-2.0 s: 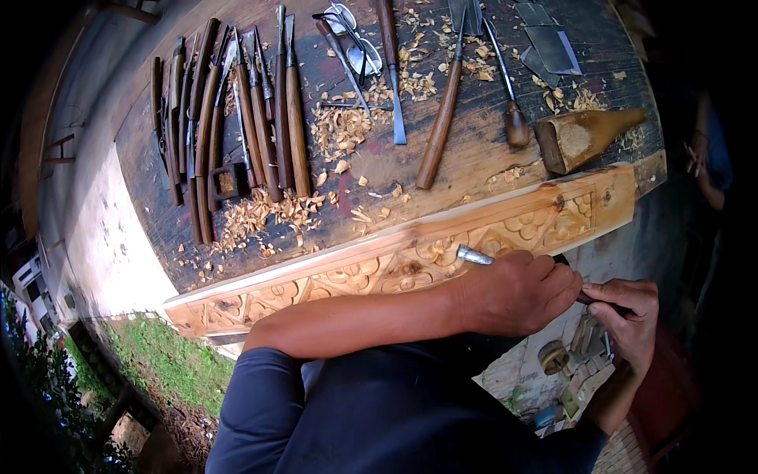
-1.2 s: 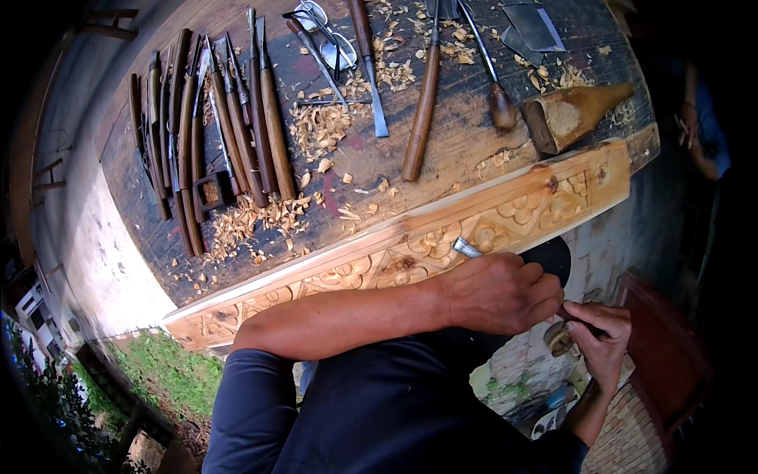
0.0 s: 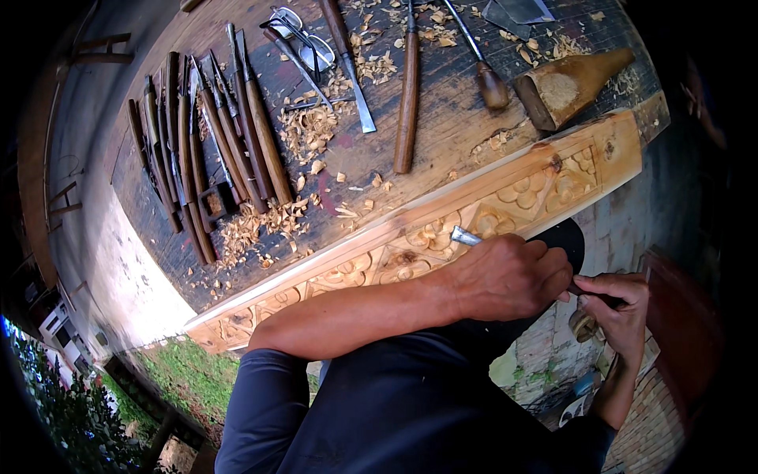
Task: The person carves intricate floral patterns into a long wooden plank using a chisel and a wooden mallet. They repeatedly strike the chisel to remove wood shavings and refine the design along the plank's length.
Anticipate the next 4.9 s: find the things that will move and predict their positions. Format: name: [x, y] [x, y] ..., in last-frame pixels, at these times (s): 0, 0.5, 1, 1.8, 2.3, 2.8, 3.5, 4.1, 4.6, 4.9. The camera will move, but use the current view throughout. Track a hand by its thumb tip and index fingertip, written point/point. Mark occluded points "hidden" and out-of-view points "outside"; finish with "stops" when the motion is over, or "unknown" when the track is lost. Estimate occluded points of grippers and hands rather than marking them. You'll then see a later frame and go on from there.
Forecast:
carving chisel with dark wooden handle: [542, 273] [544, 274] [533, 292] [535, 327] [623, 292] [290, 271] [235, 306] [328, 294] [327, 289] [333, 290]
left hand: [555, 295]/[554, 271] [555, 297]/[549, 275] [538, 301]/[549, 285] [539, 346]/[547, 322] [471, 372]/[478, 351] [448, 320]/[433, 310] [443, 328]/[435, 311] [199, 318]/[253, 282] [220, 343]/[274, 280] [214, 342]/[272, 287]
right hand: [582, 300]/[578, 277] [579, 301]/[575, 279] [568, 322]/[568, 297] [575, 352]/[580, 321] [667, 321]/[652, 295] [299, 276]/[270, 265] [234, 305]/[220, 294] [289, 307]/[290, 301] [287, 311]/[283, 295] [291, 317]/[306, 306]

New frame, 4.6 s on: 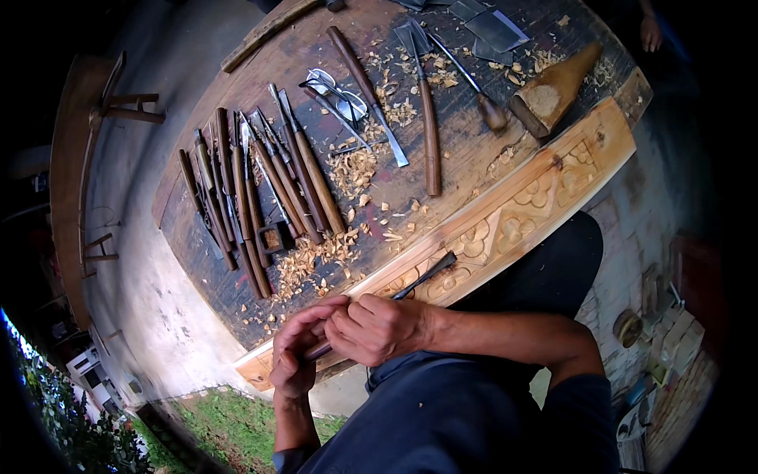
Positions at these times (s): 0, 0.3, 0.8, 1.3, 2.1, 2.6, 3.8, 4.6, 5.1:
left hand: [281, 358]/[329, 307] [273, 359]/[327, 314] [261, 369]/[339, 320] [256, 379]/[345, 325] [257, 351]/[348, 313] [217, 358]/[292, 304] [230, 367]/[315, 312] [277, 393]/[345, 328] [274, 396]/[344, 328]
right hand: [342, 334]/[339, 319] [346, 339]/[360, 328] [348, 351]/[366, 339] [347, 359]/[368, 342] [345, 353]/[365, 336] [350, 346]/[366, 333] [345, 355]/[369, 331] [349, 350]/[363, 337] [347, 359]/[363, 343]

